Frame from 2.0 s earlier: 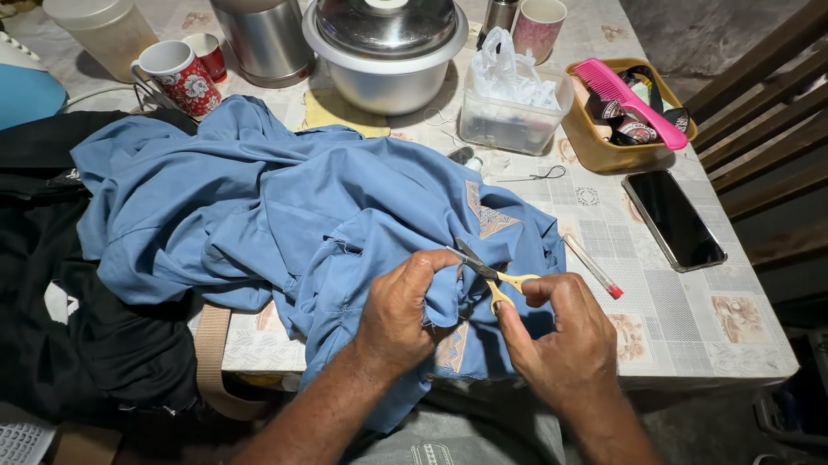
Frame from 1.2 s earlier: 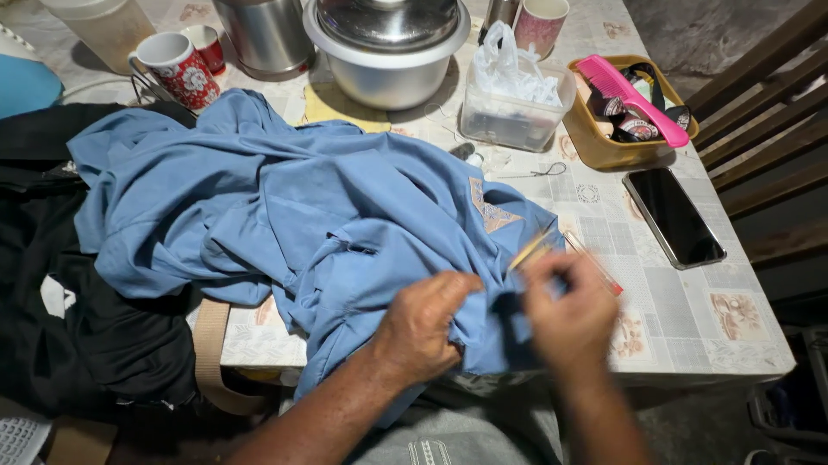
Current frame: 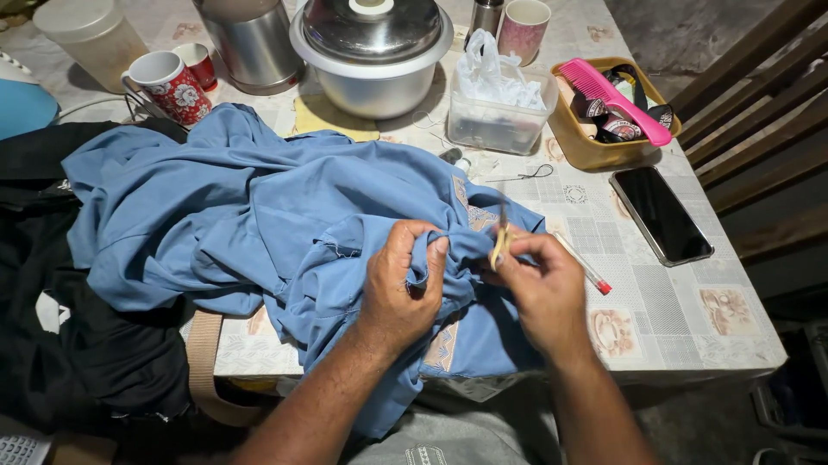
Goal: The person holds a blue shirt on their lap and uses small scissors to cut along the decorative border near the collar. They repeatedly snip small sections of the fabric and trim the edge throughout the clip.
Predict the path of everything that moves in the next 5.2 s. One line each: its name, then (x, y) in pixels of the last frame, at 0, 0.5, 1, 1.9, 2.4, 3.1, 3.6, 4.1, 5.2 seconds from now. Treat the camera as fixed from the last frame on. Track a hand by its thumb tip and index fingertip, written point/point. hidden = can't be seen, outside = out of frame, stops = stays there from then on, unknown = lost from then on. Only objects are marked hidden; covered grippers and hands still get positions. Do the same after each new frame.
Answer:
small yellow-handled scissors: (501, 234) (499, 268) (489, 266) (479, 224) (476, 220) (487, 289) (483, 288) (481, 290) (475, 286)
left hand: (443, 243)/(436, 235) (451, 257)/(442, 243) (460, 286)/(442, 249) (431, 252)/(427, 252) (435, 243)/(431, 235) (436, 269)/(429, 253) (447, 294)/(437, 262) (445, 295)/(433, 265) (455, 300)/(443, 270)
right hand: (504, 255)/(506, 249) (511, 297)/(534, 281) (500, 291)/(524, 276) (473, 247)/(478, 246) (474, 249)/(480, 243) (499, 313)/(522, 302) (488, 310)/(511, 299) (483, 308)/(509, 299) (479, 307)/(501, 296)

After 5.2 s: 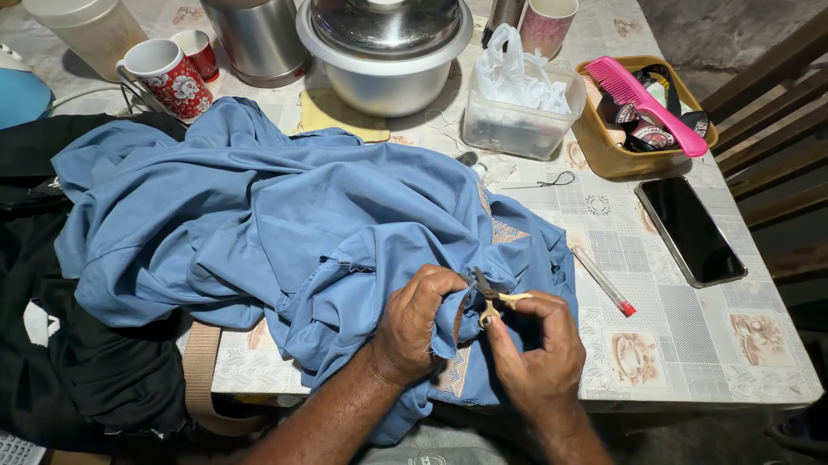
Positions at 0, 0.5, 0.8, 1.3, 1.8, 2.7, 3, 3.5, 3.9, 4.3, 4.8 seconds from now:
blue shirt with patterned trim: (317, 235) (323, 243) (334, 244) (333, 243) (325, 244) (319, 242) (320, 241) (323, 243) (321, 238) stops
small yellow-handled scissors: (492, 297) (537, 261) (514, 242) (516, 253) (503, 305) (496, 300) (532, 277) (506, 249) (511, 261) (510, 305) (509, 307)
left hand: (474, 315)/(461, 284) (464, 290)/(461, 279) (437, 262)/(438, 264) (457, 276)/(449, 271) (457, 284)/(450, 273) (461, 310)/(464, 291) (459, 301)/(455, 288) (446, 277)/(440, 273) (460, 281)/(456, 276) (463, 287)/(453, 275) (463, 292)/(455, 276)
right hand: (496, 319)/(520, 309) (523, 280)/(531, 269) (509, 265)/(511, 265) (512, 277)/(514, 273) (510, 336)/(536, 321) (499, 317)/(530, 311) (531, 288)/(549, 282) (505, 274)/(505, 271) (512, 285)/(517, 278) (523, 335)/(549, 325) (521, 336)/(546, 327)

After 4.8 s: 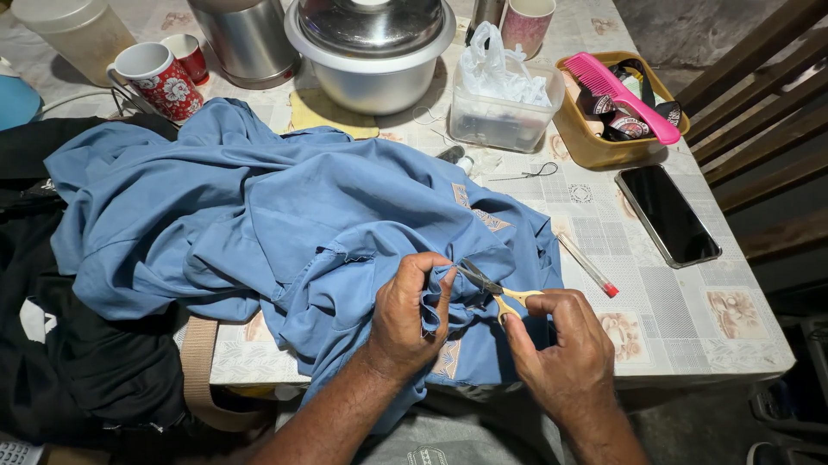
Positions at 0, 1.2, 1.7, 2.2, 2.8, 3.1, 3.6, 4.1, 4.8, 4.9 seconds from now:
blue shirt with patterned trim: (308, 229) (313, 228) (328, 230) (339, 220) (319, 226) (318, 229) (333, 229) (314, 229) stops
small yellow-handled scissors: (498, 291) (503, 276) (488, 190) (467, 68) (531, 219) (518, 237) (510, 244) (531, 248) (492, 282) (490, 281)
left hand: (453, 276)/(444, 260) (449, 283)/(444, 263) (442, 289)/(435, 279) (362, 86)/(351, 47) (386, 269)/(363, 216) (470, 271)/(439, 211) (467, 289)/(452, 279) (438, 263)/(438, 257) (450, 265)/(440, 257) (453, 268)/(442, 260)
right hand: (510, 319)/(533, 308) (506, 301)/(526, 288) (508, 380)/(518, 358) (464, 85)/(465, 94) (527, 243)/(529, 241) (515, 257)/(522, 249) (511, 265)/(521, 255) (536, 273)/(546, 264) (503, 311)/(528, 298) (501, 308)/(525, 297)

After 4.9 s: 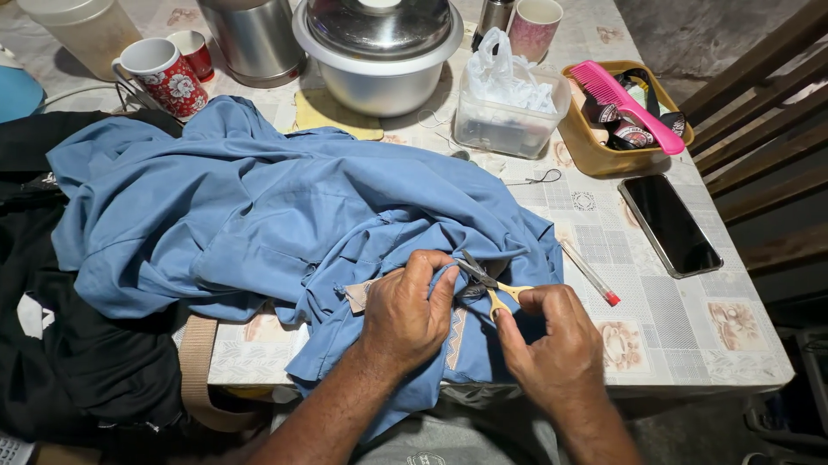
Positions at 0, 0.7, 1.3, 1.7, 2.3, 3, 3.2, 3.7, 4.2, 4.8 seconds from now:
small yellow-handled scissors: (493, 285) (497, 242) (481, 239) (507, 267) (502, 293) (485, 273) (489, 272) (473, 258) (498, 217) (532, 277)
left hand: (456, 271)/(445, 263) (443, 263)/(440, 260) (452, 269)/(447, 258) (450, 265)/(446, 260) (460, 281)/(451, 272) (461, 287)/(466, 270) (449, 275)/(455, 256) (441, 274)/(441, 262) (458, 272)/(451, 257) (474, 266)/(466, 255)
right hand: (503, 313)/(528, 302) (500, 267)/(507, 264) (486, 262)/(498, 255) (515, 290)/(533, 275) (516, 323)/(541, 310) (495, 291)/(511, 285) (499, 295)/(516, 289) (484, 272)/(492, 260) (499, 247)/(508, 242) (541, 302)/(570, 287)

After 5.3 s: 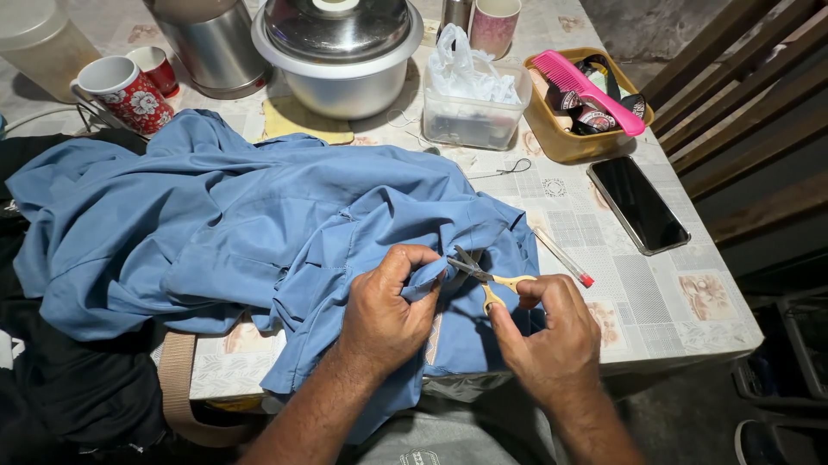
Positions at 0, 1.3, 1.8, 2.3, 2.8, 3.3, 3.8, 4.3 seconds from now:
small yellow-handled scissors: (488, 279) (452, 231) (443, 207) (462, 202) (471, 260) (464, 265) (471, 234) (464, 209)
left hand: (439, 275)/(433, 261) (434, 272)/(427, 264) (412, 258)/(410, 252) (420, 260)/(414, 250) (422, 260)/(413, 254) (416, 267)/(408, 261) (416, 277)/(409, 272) (422, 268)/(418, 260)
right hand: (495, 307)/(524, 289) (462, 267)/(474, 240) (453, 244)/(464, 216) (457, 226)/(469, 208) (483, 291)/(506, 268) (478, 294)/(499, 272) (469, 247)/(478, 226) (456, 235)/(463, 222)

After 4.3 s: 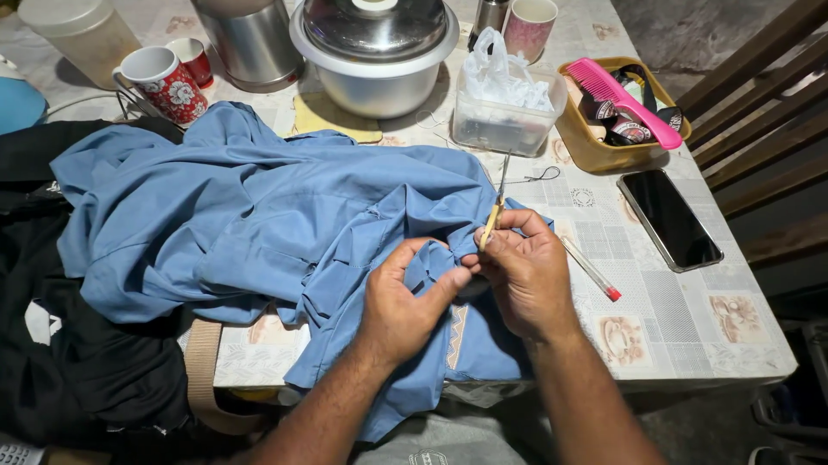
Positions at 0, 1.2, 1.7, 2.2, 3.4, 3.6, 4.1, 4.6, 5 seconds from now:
small yellow-handled scissors: (495, 211) (491, 269) (493, 217) (510, 220) (554, 221) (468, 233) (482, 217) (495, 216) (500, 269)
left hand: (453, 267)/(449, 259) (462, 276)/(463, 265) (454, 270)/(453, 264) (450, 260)/(444, 248) (456, 279)/(450, 273) (444, 272)/(444, 268) (433, 257)/(432, 247) (449, 262)/(445, 256) (454, 264)/(446, 258)
right hand: (486, 236)/(493, 223) (503, 295)/(521, 279) (483, 244)/(490, 231) (506, 244)/(517, 228) (529, 249)/(535, 239) (475, 259)/(482, 236) (475, 241)/(482, 230) (491, 239)/(496, 223) (512, 297)/(538, 276)

